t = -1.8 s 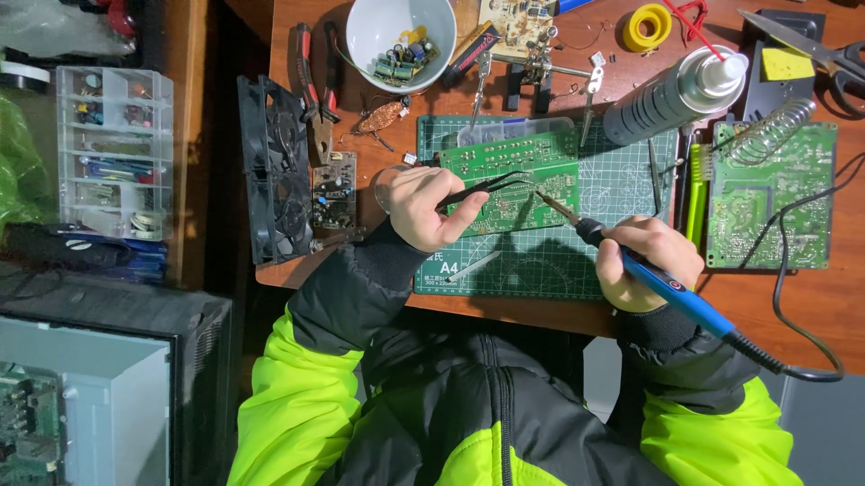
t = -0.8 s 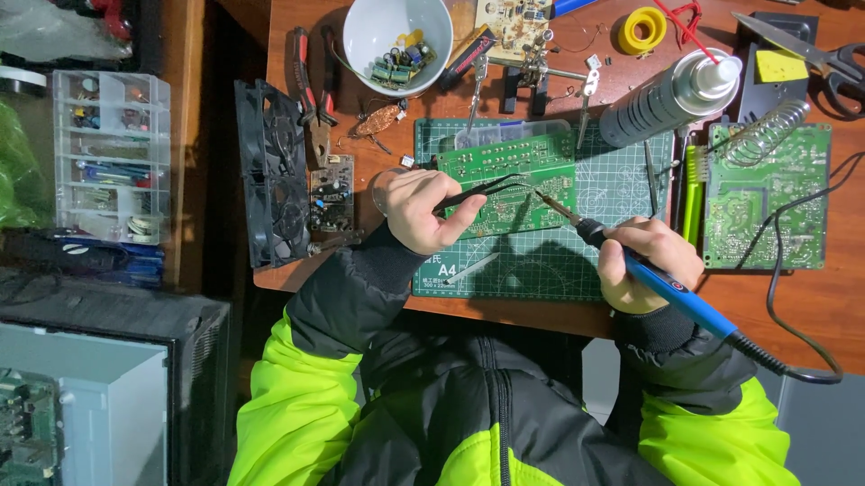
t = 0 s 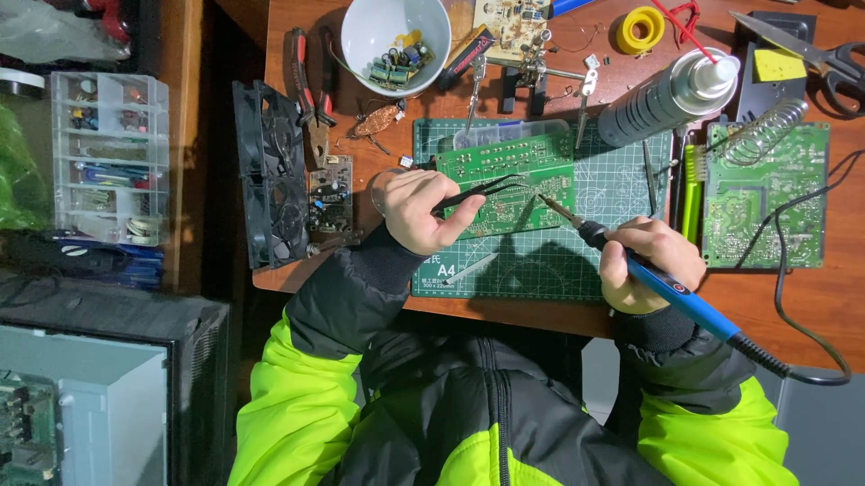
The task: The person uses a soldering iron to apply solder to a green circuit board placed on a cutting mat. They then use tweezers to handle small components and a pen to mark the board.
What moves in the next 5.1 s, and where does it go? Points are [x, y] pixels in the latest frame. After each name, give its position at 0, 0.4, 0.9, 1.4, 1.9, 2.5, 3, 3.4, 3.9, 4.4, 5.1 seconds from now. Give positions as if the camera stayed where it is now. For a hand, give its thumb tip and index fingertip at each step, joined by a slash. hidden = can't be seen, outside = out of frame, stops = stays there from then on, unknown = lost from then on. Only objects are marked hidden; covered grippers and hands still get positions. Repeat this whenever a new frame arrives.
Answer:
blue soldering iron: [653, 279] [659, 283] [680, 292] [697, 301] [695, 295] [703, 290] [696, 281] [663, 279] [664, 277] [668, 280] [661, 278]
black curved tweezers: [478, 189] [477, 190] [474, 192] [517, 258] [520, 256] [508, 246] [513, 249] [497, 251] stops
left hand: [478, 199]/[451, 208] [477, 201]/[450, 209] [477, 200]/[462, 200] [529, 256]/[504, 268] [530, 256]/[506, 267] [521, 252]/[517, 244] [524, 257]/[519, 250] [517, 252]/[511, 248] stops
right hand: [609, 239]/[606, 241] [617, 244]/[612, 243] [656, 262]/[652, 250] [675, 273]/[667, 257] [671, 268]/[666, 251] [685, 264]/[681, 248] [665, 240]/[665, 243] [629, 239]/[636, 258] [633, 236]/[634, 251] [633, 239]/[636, 254] [627, 240]/[625, 243]

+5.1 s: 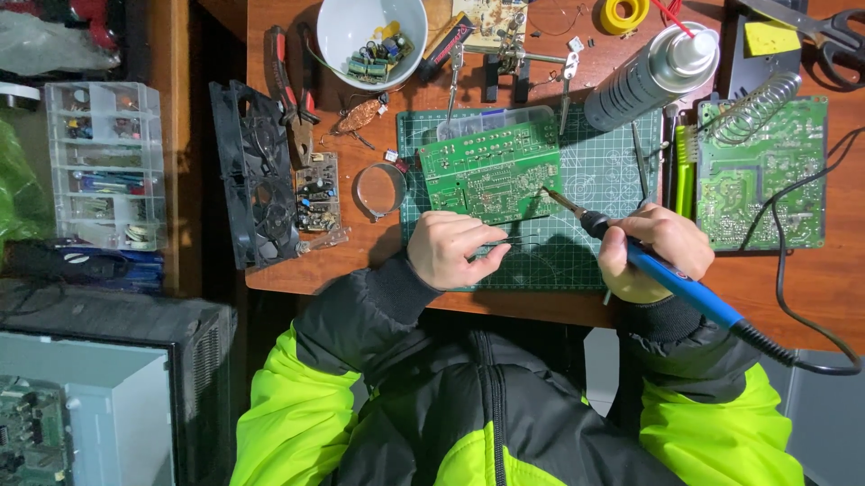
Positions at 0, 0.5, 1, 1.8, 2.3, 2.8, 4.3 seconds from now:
blue soldering iron: [651, 265] [665, 267] [660, 268] [659, 269] [682, 285] [665, 282] [650, 283]
right hand: [615, 227]/[615, 230] [629, 227]/[625, 230] [625, 229]/[627, 236] [624, 232]/[624, 235] [644, 244]/[641, 249] [627, 245]/[624, 248] [609, 245]/[605, 253]

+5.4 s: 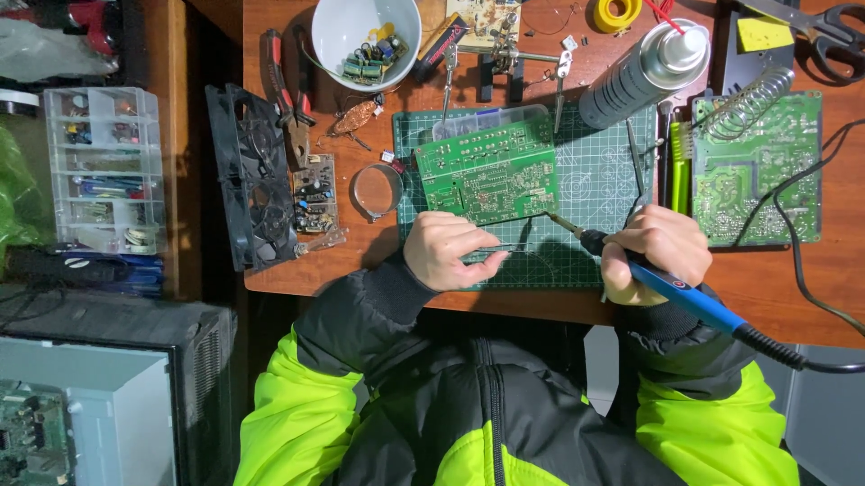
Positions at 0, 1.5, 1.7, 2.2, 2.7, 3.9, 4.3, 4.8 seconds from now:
blue soldering iron: [653, 278] [643, 284] [636, 283] [651, 281] [679, 284] [680, 276] [681, 272] [657, 258]
black curved tweezers: [492, 248] [492, 248] [492, 248] [491, 248] [487, 254] [503, 242] [486, 227] [460, 188]
left hand: [507, 249]/[494, 249] [505, 253]/[497, 250] [505, 253]/[497, 250] [503, 251]/[501, 248] [495, 251]/[495, 251] [505, 242]/[502, 241] [481, 228]/[479, 219] [459, 197]/[457, 187]
right hand: [610, 261]/[613, 252] [606, 247]/[602, 256] [595, 251]/[593, 261] [615, 245]/[605, 249] [643, 245]/[637, 239] [647, 238]/[643, 233] [649, 235]/[646, 230] [625, 229]/[622, 225]

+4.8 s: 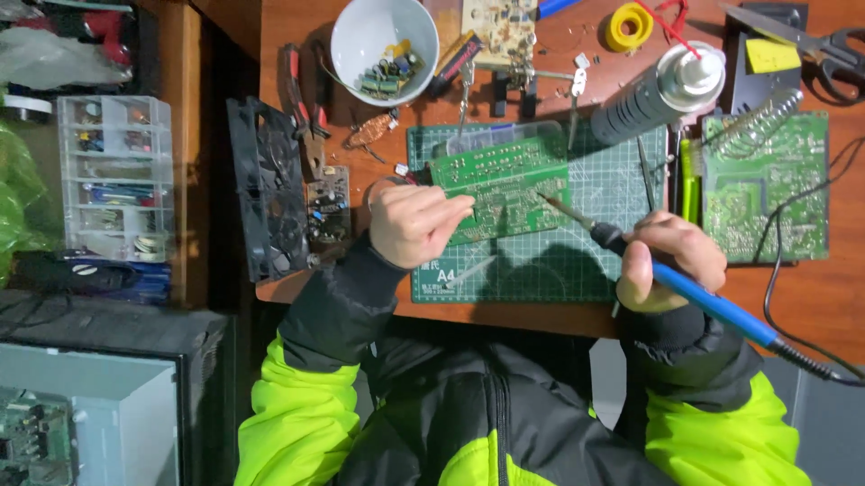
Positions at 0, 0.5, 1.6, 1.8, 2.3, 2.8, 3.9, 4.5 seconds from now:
blue soldering iron: [672, 278] [660, 287] [635, 281] [629, 281] stops
right hand: [640, 249]/[636, 244] [632, 253]/[632, 252] [600, 243]/[600, 251] [594, 244]/[592, 252] stops

